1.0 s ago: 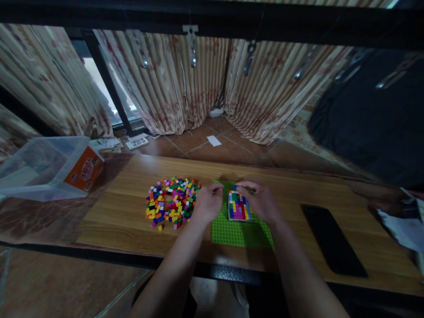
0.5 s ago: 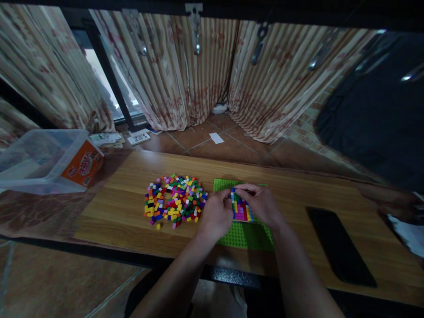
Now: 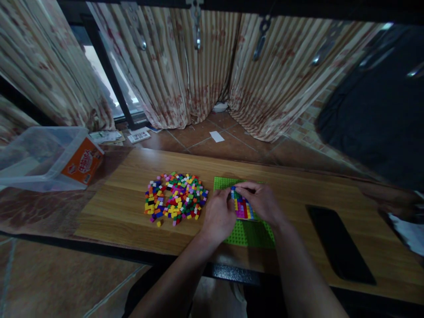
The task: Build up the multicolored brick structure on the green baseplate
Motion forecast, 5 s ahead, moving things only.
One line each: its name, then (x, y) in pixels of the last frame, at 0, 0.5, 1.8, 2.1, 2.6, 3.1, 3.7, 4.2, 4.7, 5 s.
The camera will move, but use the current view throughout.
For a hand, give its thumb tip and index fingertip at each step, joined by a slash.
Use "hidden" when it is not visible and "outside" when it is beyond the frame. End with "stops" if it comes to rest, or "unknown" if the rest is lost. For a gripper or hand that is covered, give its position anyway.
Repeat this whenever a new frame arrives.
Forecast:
dark green brick: hidden hidden hidden hidden hidden (196, 194) (232, 189) (243, 189) (237, 192) (236, 190)
left hand: (230, 200)/(234, 190) (231, 200)/(234, 190) (224, 195)/(231, 201) (188, 194)/(191, 193) (185, 211)/(192, 211) (196, 199)/(200, 201) (235, 192)/(234, 190) (228, 193)/(231, 191) stops
right hand: (236, 188)/(232, 188) (236, 189)/(232, 189) (243, 188)/(241, 189) (244, 189)/(241, 189) (244, 190)/(242, 189) (247, 186)/(242, 184) (235, 192)/(229, 191) (246, 188)/(243, 187) (241, 192)/(239, 191) (240, 191)/(240, 189)

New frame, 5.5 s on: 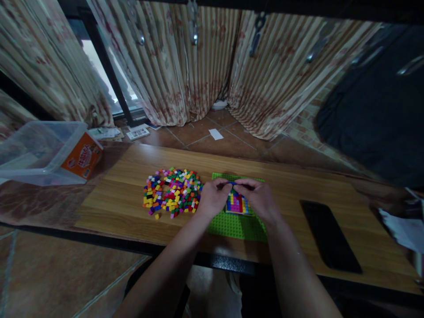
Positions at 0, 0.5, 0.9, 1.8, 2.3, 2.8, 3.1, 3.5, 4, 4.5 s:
purple brick: hidden hidden hidden hidden (202, 194) (238, 183) (231, 184) stops
left hand: (230, 185)/(232, 185) (227, 182)/(231, 186) (202, 166)/(205, 169) (195, 168)/(196, 167) (198, 171)/(200, 170) (218, 184)/(223, 186) (224, 189)/(231, 189) (225, 191)/(233, 188) (224, 191)/(234, 189) (225, 195)/(231, 188)
right hand: (234, 186)/(234, 183) (239, 184)/(238, 181) (246, 178)/(244, 177) (202, 199)/(198, 199) (205, 196)/(200, 195) (239, 183)/(237, 182) (237, 184)/(234, 184) (231, 185)/(227, 185) (233, 185)/(230, 184) (235, 182)/(232, 182)

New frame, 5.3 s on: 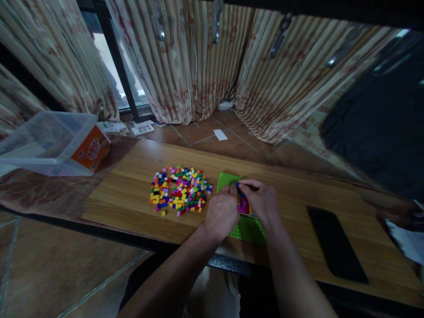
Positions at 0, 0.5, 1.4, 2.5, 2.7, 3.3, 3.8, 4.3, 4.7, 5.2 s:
green brick: hidden hidden hidden hidden (224, 180) (238, 180) (249, 180) (243, 186) stops
small blue brick: hidden hidden hidden (215, 183) (229, 179) (234, 181) (230, 179) (230, 182) stops
left hand: (231, 200)/(236, 190) (212, 186)/(217, 183) (209, 191)/(208, 190) (213, 183)/(211, 183) (227, 183)/(227, 179) (237, 185)/(239, 181) (230, 183)/(233, 181) (227, 184)/(231, 183) stops
right hand: (241, 184)/(237, 183) (244, 182)/(240, 183) (240, 182)/(235, 184) (252, 179)/(245, 180) (248, 179)/(241, 178) (242, 182)/(237, 182) (251, 180)/(246, 181) (246, 185)/(240, 187) stops

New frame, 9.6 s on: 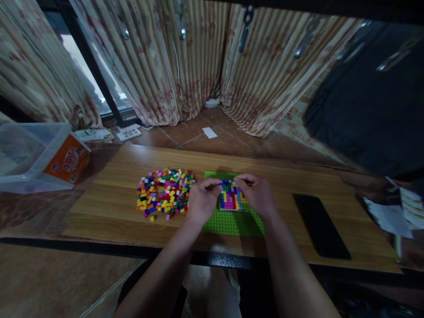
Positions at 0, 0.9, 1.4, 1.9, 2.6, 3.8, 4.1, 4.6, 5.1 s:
lime green brick: hidden hidden hidden hidden hidden hidden (218, 179) (234, 179) (229, 185)
left hand: (220, 186)/(224, 184) (220, 188)/(223, 186) (222, 184)/(223, 185) (222, 184)/(224, 186) (184, 187)/(182, 186) (204, 181)/(206, 181) (218, 183)/(221, 182) (214, 180)/(214, 177) (219, 187)/(223, 186)
right hand: (236, 178)/(232, 182) (227, 183)/(228, 182) (226, 183)/(227, 182) (226, 183)/(227, 182) (238, 176)/(236, 180) (233, 177)/(230, 177) (222, 184)/(217, 181) (236, 180)/(232, 180) (231, 187)/(229, 187)

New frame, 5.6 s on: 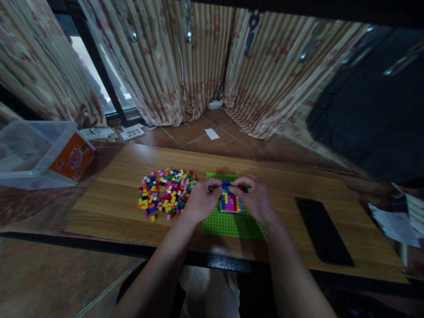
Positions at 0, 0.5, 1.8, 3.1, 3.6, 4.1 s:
yellow brick: hidden hidden hidden hidden (194, 193) (222, 177)
left hand: (222, 188)/(226, 186) (227, 186)/(227, 183) (225, 180)/(225, 182) (183, 165)/(186, 165) (193, 169)/(193, 170) (224, 182)/(223, 184)
right hand: (231, 187)/(231, 187) (232, 188)/(232, 188) (237, 182)/(235, 183) (185, 212)/(181, 212) (198, 196)/(195, 192) (226, 181)/(220, 178)

